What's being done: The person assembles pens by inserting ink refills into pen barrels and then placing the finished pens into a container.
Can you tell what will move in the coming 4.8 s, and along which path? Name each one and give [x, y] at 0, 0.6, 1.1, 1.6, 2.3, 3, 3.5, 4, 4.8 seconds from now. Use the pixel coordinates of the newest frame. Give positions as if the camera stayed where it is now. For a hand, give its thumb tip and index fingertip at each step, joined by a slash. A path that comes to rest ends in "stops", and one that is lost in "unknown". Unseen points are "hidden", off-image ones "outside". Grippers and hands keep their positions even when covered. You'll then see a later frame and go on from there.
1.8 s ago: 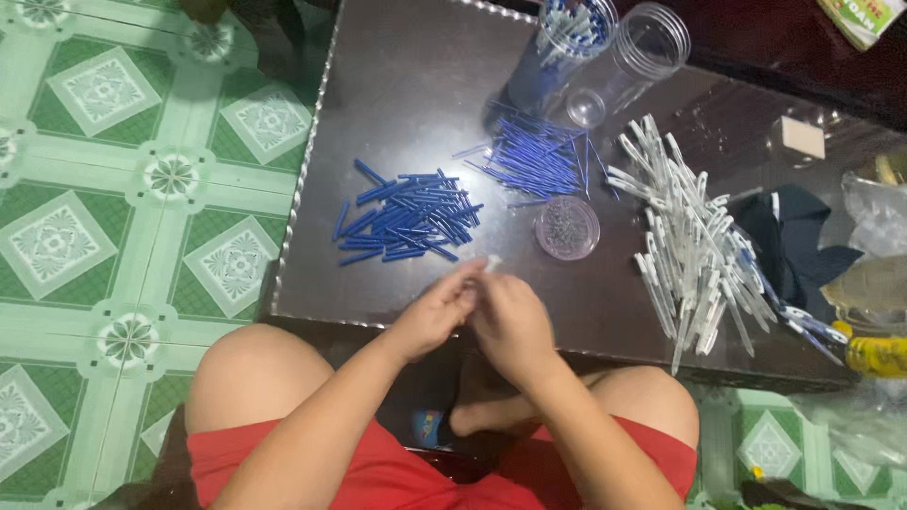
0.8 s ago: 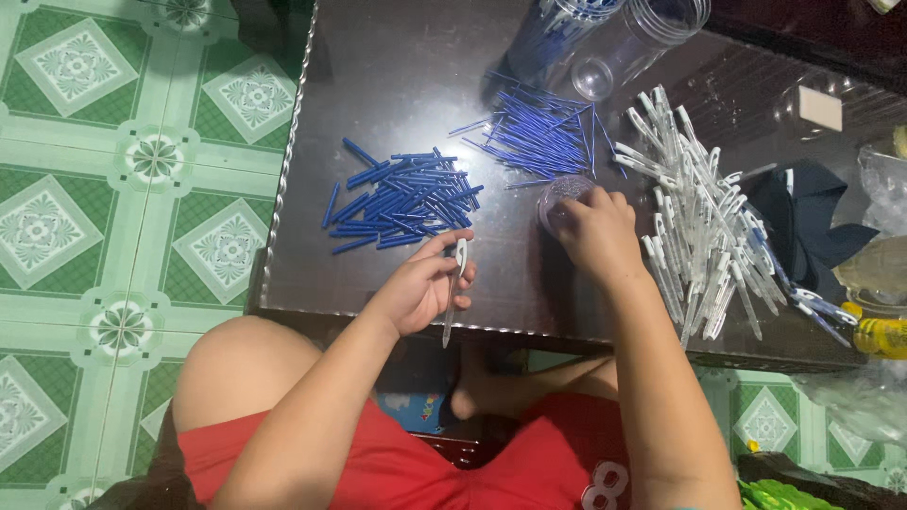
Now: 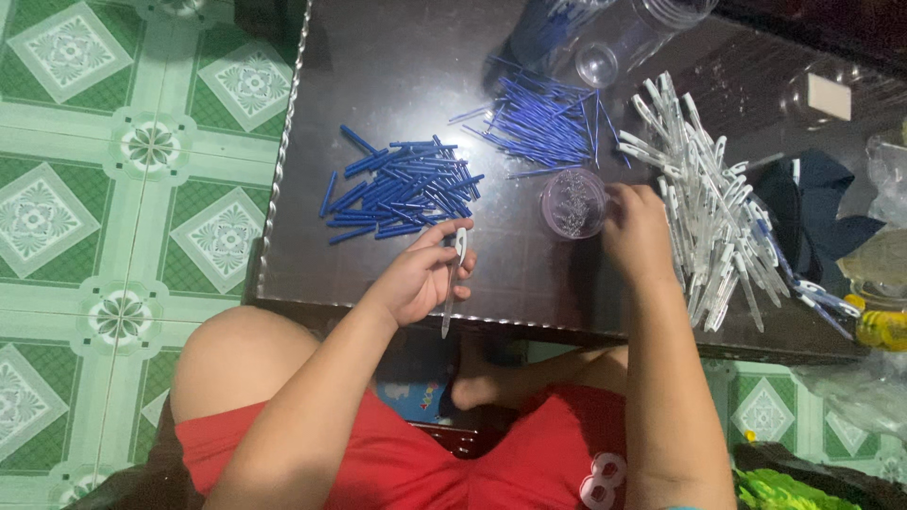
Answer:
clear pen barrel with white clip: [453, 278] [453, 280] [451, 279] [472, 284] [453, 280] [444, 274] [450, 276] hidden hidden
thin blue ink refill: hidden hidden hidden hidden hidden [488, 240] [526, 242] [525, 246] [505, 270]
left hand: [456, 254]/[471, 222] [454, 256]/[470, 223] [453, 255]/[467, 222] [477, 269]/[486, 271] [461, 255]/[472, 259] [453, 246]/[462, 241] [461, 255]/[472, 246] [466, 260]/[476, 254] [471, 279]/[477, 281]
right hand: [608, 211]/[606, 190] [596, 215]/[599, 205] [604, 207]/[613, 202] [491, 260]/[486, 251] [516, 199]/[510, 189] [483, 252]/[474, 239] [495, 256]/[483, 251] [500, 257]/[486, 255] [489, 282]/[464, 254]

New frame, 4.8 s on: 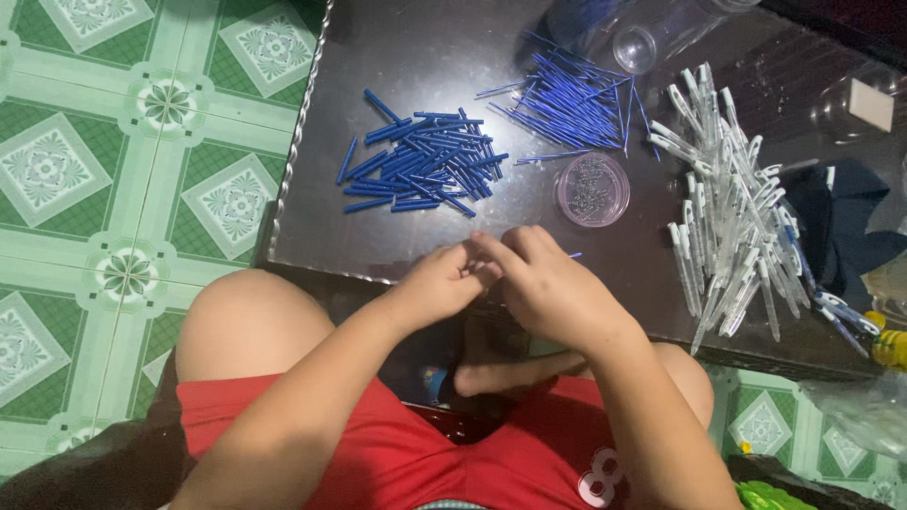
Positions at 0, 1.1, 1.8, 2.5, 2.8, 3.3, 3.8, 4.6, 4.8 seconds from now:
clear pen barrel with white clip: hidden [455, 233] [463, 260] [458, 269] [476, 283] [470, 278] [492, 277] [490, 294] [486, 312]
blue plastic pen tube: hidden [491, 201] [544, 237] [525, 249] [516, 270] [500, 268] hidden hidden hidden
left hand: [486, 268]/[491, 270] [455, 233]/[459, 229] [478, 260]/[484, 257] [477, 268]/[486, 264] [492, 288]/[507, 251] [480, 260]/[487, 264] [485, 282]/[488, 236] [491, 299]/[504, 253] [479, 318]/[500, 267]
right hand: [505, 272]/[482, 241] [485, 214]/[493, 209] [535, 242]/[539, 236] [513, 253]/[520, 250] [491, 285]/[499, 275] [511, 279]/[525, 234] [501, 274]/[503, 268] [502, 294]/[503, 289] [506, 323]/[500, 322]

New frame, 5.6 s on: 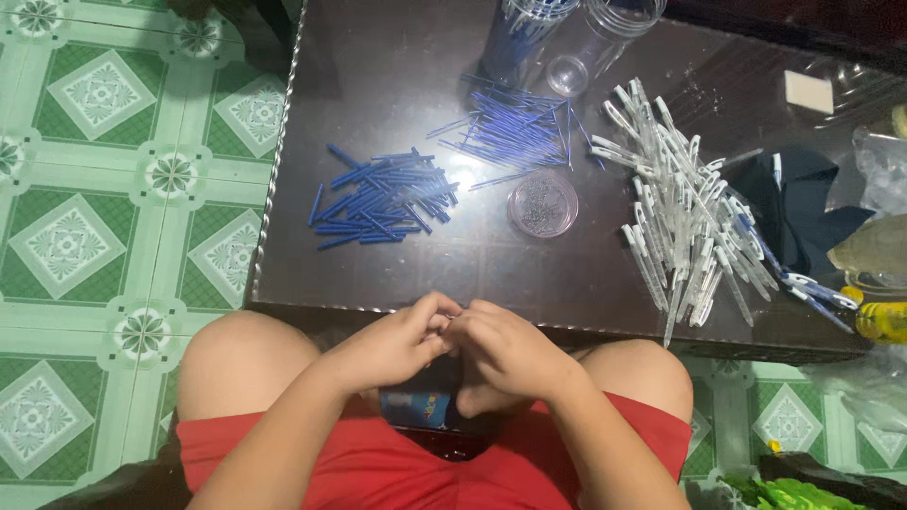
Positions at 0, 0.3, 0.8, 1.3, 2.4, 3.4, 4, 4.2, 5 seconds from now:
clear pen barrel with white clip: hidden hidden hidden hidden [447, 267] [425, 293] [430, 296] stops
left hand: [448, 344]/[457, 320] [456, 329]/[458, 265] [427, 277]/[439, 254] [424, 276]/[442, 247] [423, 265]/[457, 251] [442, 278]/[446, 245] [445, 286]/[463, 243] stops
right hand: [476, 347]/[445, 339] [468, 300]/[464, 291] unknown

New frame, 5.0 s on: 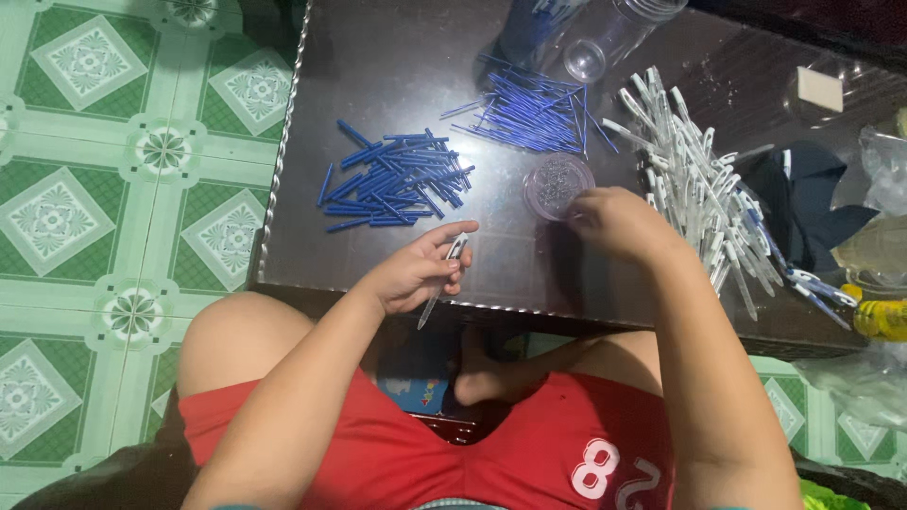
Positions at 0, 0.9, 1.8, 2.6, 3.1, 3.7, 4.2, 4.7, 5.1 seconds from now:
clear pen barrel with white clip: [444, 279] [443, 277] [444, 277] [465, 280] [468, 290] stops
left hand: [460, 269]/[474, 225] [461, 267]/[475, 224] [461, 266]/[476, 224] [477, 271]/[491, 262] [479, 279]/[489, 281] [483, 286]/[492, 291] stops
right hand: [570, 224]/[566, 211] [568, 234]/[569, 220] [573, 210]/[572, 204] [484, 268]/[484, 260] [567, 237]/[558, 215] [605, 245]/[596, 227] [605, 246]/[597, 229] [602, 248]/[594, 232] [555, 260]/[545, 246]

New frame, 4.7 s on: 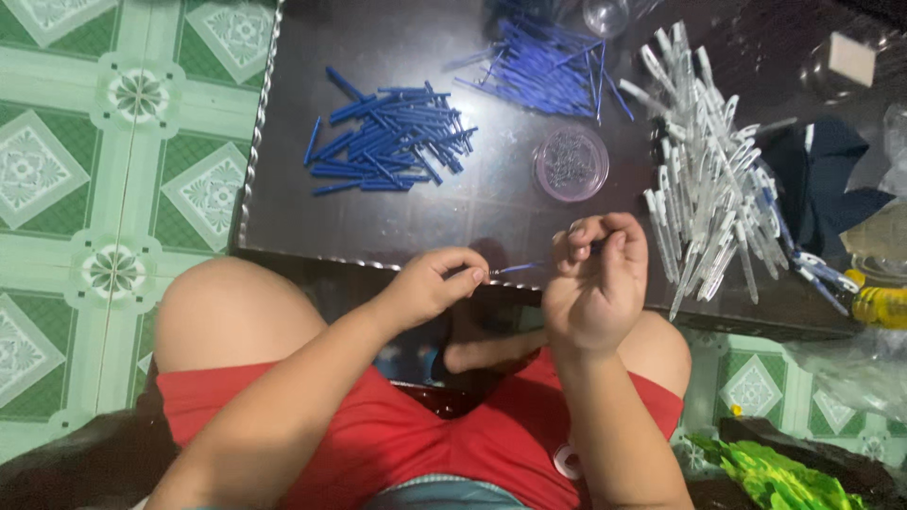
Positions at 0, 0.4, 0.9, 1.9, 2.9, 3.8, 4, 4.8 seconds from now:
clear pen barrel with white clip: [472, 275] [471, 275] [454, 267] [424, 250] [473, 245] [475, 251] [476, 250] [482, 255]
blue plastic pen tube: hidden hidden hidden [475, 167] [513, 238] hidden hidden hidden
left hand: [484, 274]/[491, 277] [480, 272]/[494, 274] [475, 250]/[484, 242] [442, 218]/[449, 207] [478, 252]/[484, 231] [474, 255]/[472, 239] [471, 253]/[471, 237] [477, 259]/[479, 248]
right hand: [621, 235]/[614, 218] [567, 246]/[557, 230] [471, 266]/[455, 225] [483, 180]/[481, 173] [512, 238]/[536, 225] [495, 247]/[486, 231] [493, 251]/[480, 234] [500, 252]/[487, 247]

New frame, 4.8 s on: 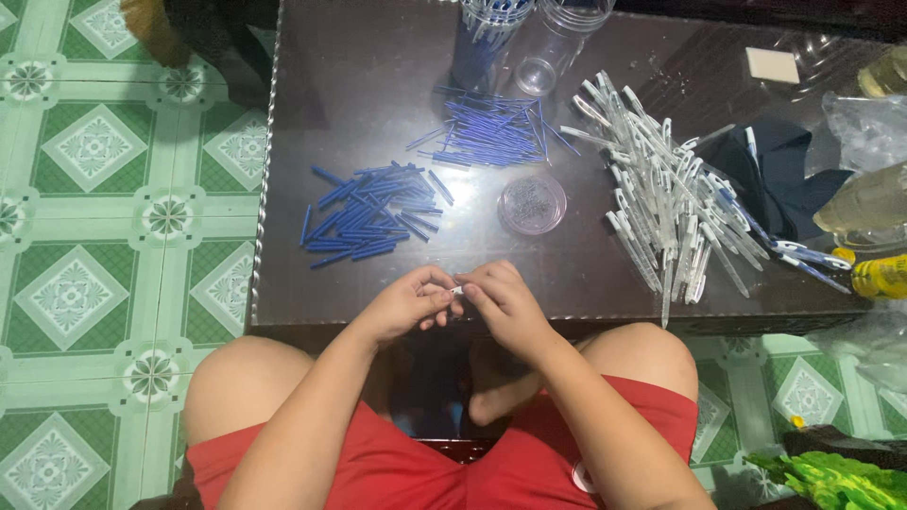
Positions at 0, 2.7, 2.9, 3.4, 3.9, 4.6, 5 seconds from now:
clear pen barrel with white clip: hidden hidden hidden hidden [660, 142] [687, 151] [443, 288]
left hand: [454, 295]/[455, 286] [401, 250]/[426, 272] [400, 248]/[425, 271] [405, 249]/[427, 268] [404, 251]/[426, 270] [415, 255]/[438, 264] [443, 289]/[461, 284]
right hand: [465, 283]/[456, 282] outside outside [622, 165]/[620, 156] [640, 155]/[661, 146] [689, 156]/[698, 166] [454, 267]/[460, 263]

